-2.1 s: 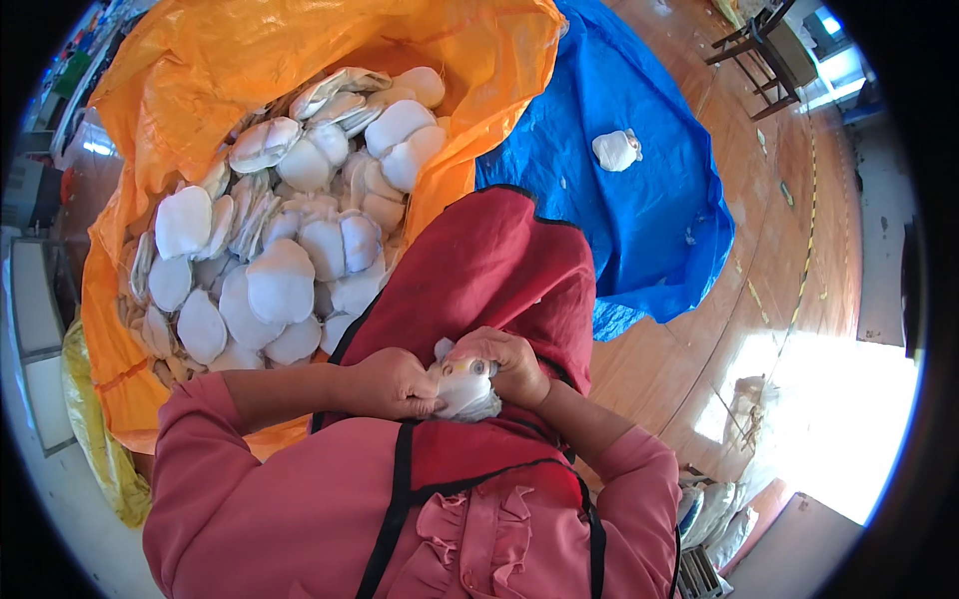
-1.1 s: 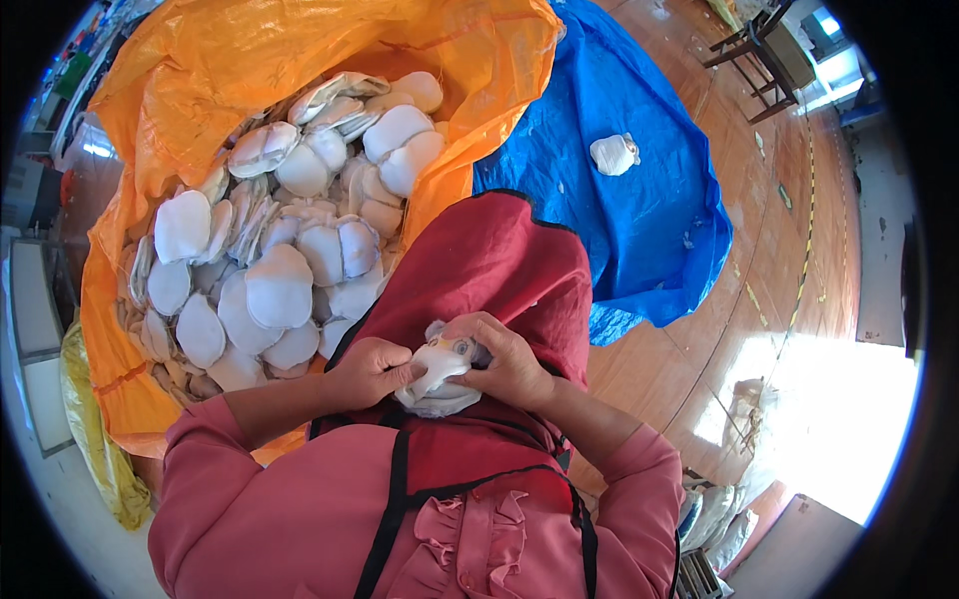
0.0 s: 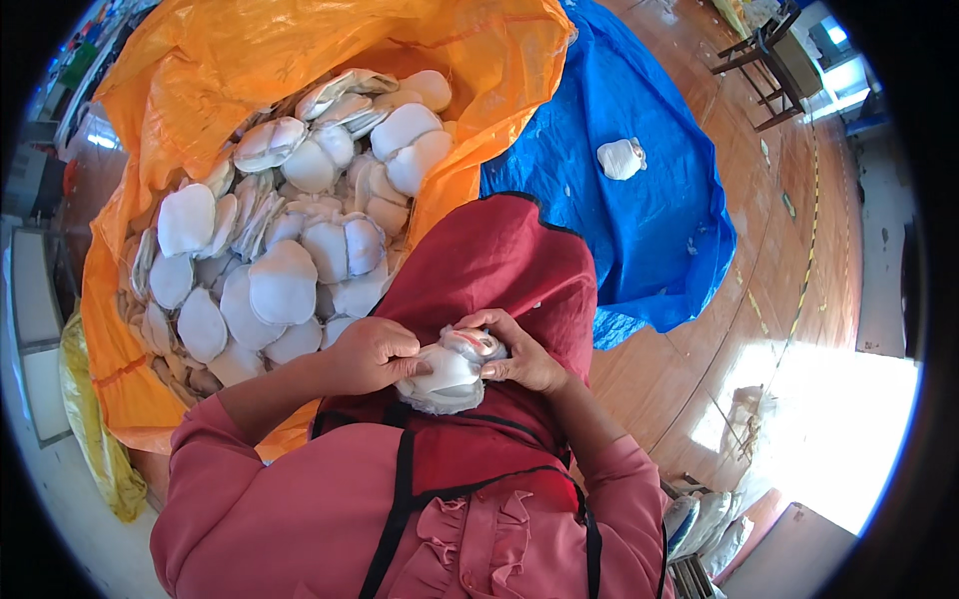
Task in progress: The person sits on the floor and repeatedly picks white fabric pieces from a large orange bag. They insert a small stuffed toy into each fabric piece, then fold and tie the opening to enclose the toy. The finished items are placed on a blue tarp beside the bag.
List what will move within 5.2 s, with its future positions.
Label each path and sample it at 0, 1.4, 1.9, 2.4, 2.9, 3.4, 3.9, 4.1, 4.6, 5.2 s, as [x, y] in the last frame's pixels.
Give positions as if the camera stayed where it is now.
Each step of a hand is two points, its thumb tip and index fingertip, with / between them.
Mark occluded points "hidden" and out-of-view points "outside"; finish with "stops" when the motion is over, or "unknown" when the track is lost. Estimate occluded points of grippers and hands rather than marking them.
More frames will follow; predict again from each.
grey plush toy with white fabric cover: [450, 371] [443, 323] [458, 323] [469, 298] [468, 309] [448, 300] [473, 314] [475, 317] [461, 328] [443, 325]
left hand: [426, 375]/[400, 361] [438, 301]/[423, 288] [431, 289]/[430, 271] [465, 361]/[476, 306] [447, 297]/[451, 275] [421, 258]/[428, 258] [461, 337]/[460, 294] [465, 353]/[466, 302] [450, 348]/[438, 333] [420, 315]/[406, 304]
right hand: [476, 377]/[463, 324] [474, 305]/[460, 298] [480, 310]/[489, 287] [487, 288]/[503, 274] [502, 281]/[486, 283] [481, 321]/[492, 269] [480, 307]/[488, 299] [484, 302]/[488, 301] [478, 306]/[477, 302] [471, 309]/[464, 302]

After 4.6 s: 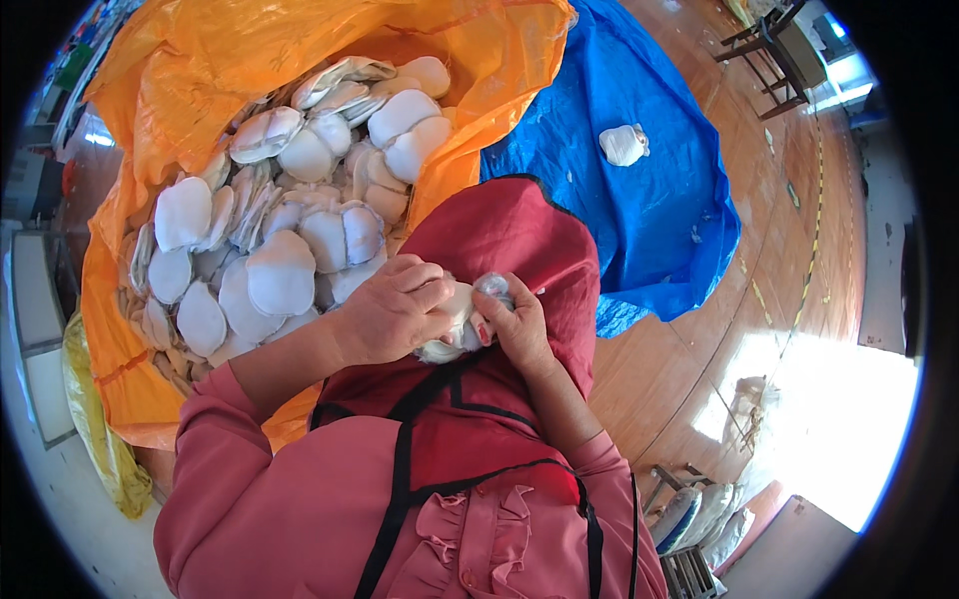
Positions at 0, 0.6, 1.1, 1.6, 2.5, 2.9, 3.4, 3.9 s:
grey plush toy with white fabric cover: [460, 317] [442, 314] [461, 308] [454, 299] [459, 315] [455, 332] [459, 332] [438, 322]
left hand: [448, 338]/[436, 323] [419, 304]/[404, 293] [450, 303]/[437, 291] [448, 280]/[433, 272] [454, 322]/[466, 289] [442, 336]/[449, 312] [451, 333]/[448, 318] [450, 298]/[437, 289]
right hand: [477, 294]/[476, 291] [470, 297]/[463, 290] [492, 315]/[503, 283] [475, 313]/[478, 277] [479, 295]/[473, 277] [473, 298]/[466, 289] [476, 292]/[465, 285] [462, 324]/[457, 283]

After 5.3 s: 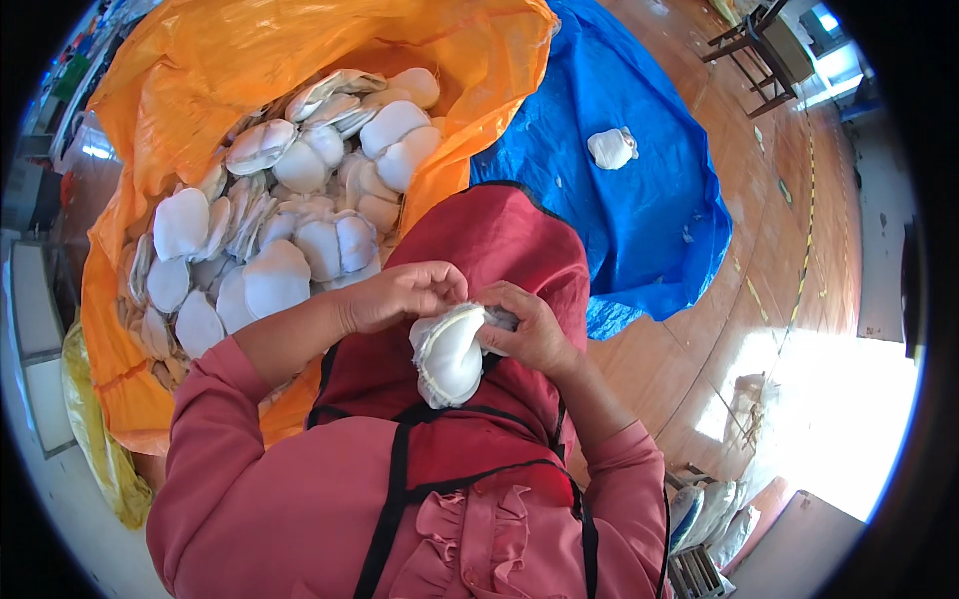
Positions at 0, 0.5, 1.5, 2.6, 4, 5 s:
grey plush toy with white fabric cover: [451, 352] [442, 362] [449, 337] [447, 323] [463, 285] [452, 335]
left hand: [456, 317]/[463, 302] [448, 354]/[464, 315] [441, 338]/[439, 310] [425, 330]/[423, 315] [421, 312]/[423, 287] [453, 325]/[463, 285]
right hand: [475, 336]/[473, 308] [466, 338]/[470, 317] [483, 323]/[487, 303] [454, 339]/[456, 320] [459, 329]/[479, 275] [462, 353]/[465, 316]

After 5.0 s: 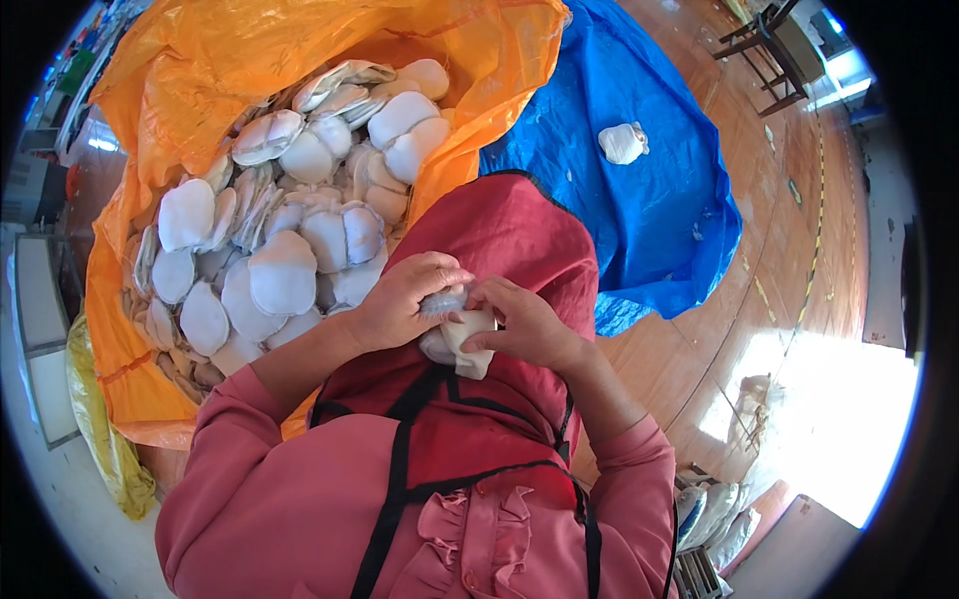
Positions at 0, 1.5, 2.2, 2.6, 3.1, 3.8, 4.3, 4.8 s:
grey plush toy with white fabric cover: [458, 329] [482, 272] [482, 267] [483, 292] [479, 289] [477, 280] [476, 269] [499, 263]
left hand: [460, 319]/[471, 278] [496, 233]/[489, 214] [483, 231]/[477, 217] [477, 289]/[480, 251] [470, 292]/[467, 253] [471, 274]/[467, 235] [477, 250]/[463, 223] [495, 228]/[469, 211]
right hand: [469, 348]/[472, 310] [489, 275]/[499, 258] [506, 295]/[506, 277] [525, 314]/[504, 296] [510, 295]/[509, 281] [513, 287]/[508, 269] [503, 286]/[511, 273] [516, 269]/[514, 270]

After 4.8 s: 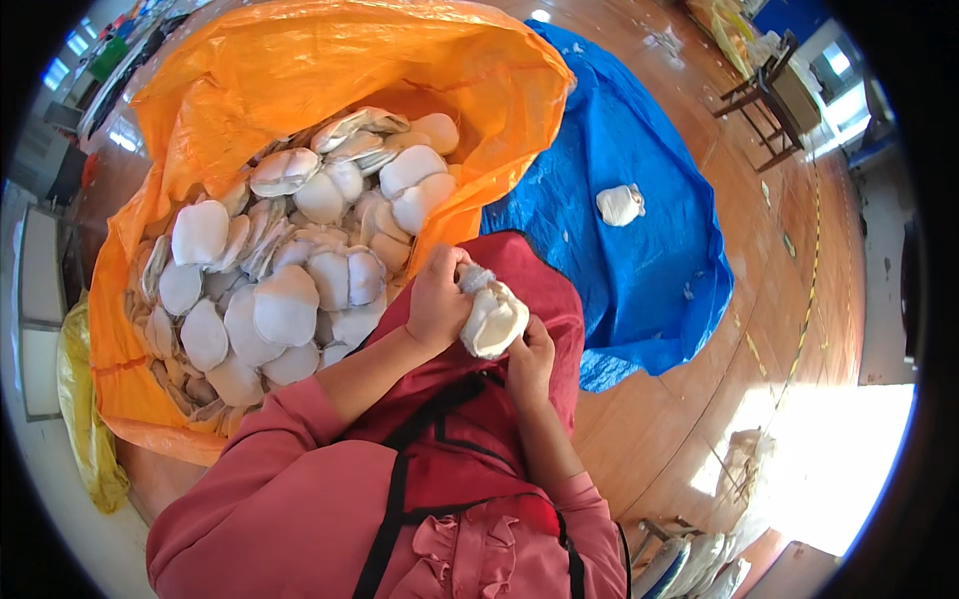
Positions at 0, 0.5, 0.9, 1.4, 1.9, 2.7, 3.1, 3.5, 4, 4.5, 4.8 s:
grey plush toy with white fabric cover: [490, 314] [496, 329] [467, 361] [455, 356] [462, 373] [499, 363] [506, 341] [504, 353] [457, 294] [451, 313] [451, 323]
left hand: [489, 282]/[466, 265] [490, 328]/[475, 315] [457, 365]/[485, 314] [456, 364]/[467, 323] [456, 355]/[447, 334] [470, 415]/[480, 360] [488, 378]/[492, 341] [481, 390]/[497, 352] [456, 304]/[447, 290] [457, 319]/[445, 312] [457, 327]/[445, 323]
right hand: [506, 322]/[504, 323] [499, 317]/[509, 324] [484, 365]/[492, 349] [470, 369]/[492, 362] [488, 362]/[510, 368] [512, 347]/[515, 341] [511, 336]/[499, 321] [510, 345]/[485, 331] [507, 371]/[506, 364] [470, 352]/[481, 337] [469, 354]/[479, 344]

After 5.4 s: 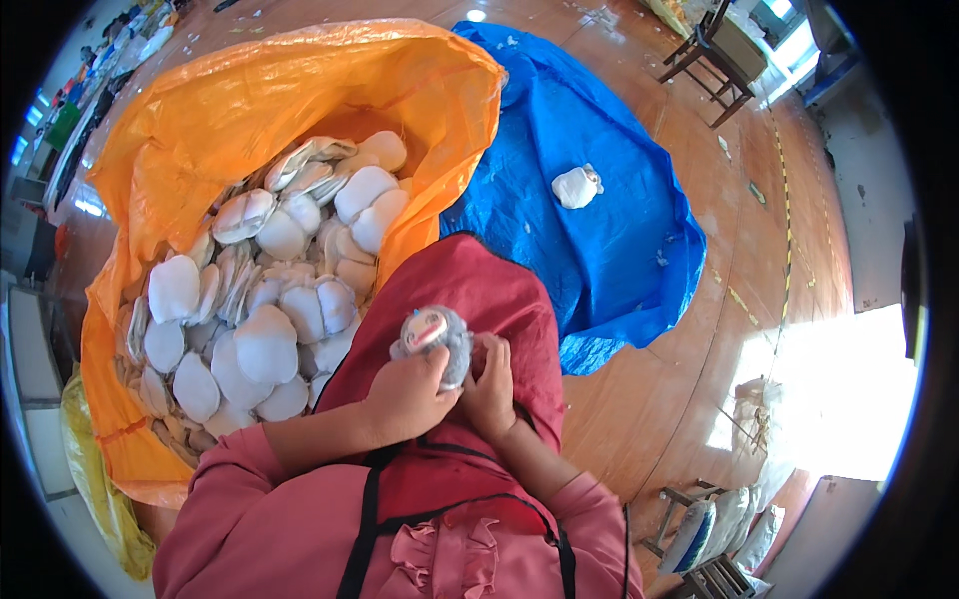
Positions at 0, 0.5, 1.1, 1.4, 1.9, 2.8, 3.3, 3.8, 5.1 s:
grey plush toy with white fabric cover: [436, 344] [440, 370] [458, 364] [472, 357] [469, 347] [457, 316] [464, 339] [466, 333] [448, 365]
left hand: [454, 391]/[438, 367] [421, 416]/[420, 395] [440, 402]/[446, 394] [467, 399]/[474, 386] [463, 369]/[446, 344] [460, 343]/[449, 325] [475, 373]/[468, 366] [462, 340]/[454, 327] [452, 355]/[446, 314]
right hand: [468, 362]/[475, 336] [461, 381]/[449, 362] [454, 380]/[458, 360] [479, 355]/[484, 338] [479, 383]/[467, 365] [488, 341]/[492, 322] [494, 345]/[506, 322] [488, 361]/[481, 342] [465, 389]/[486, 370]

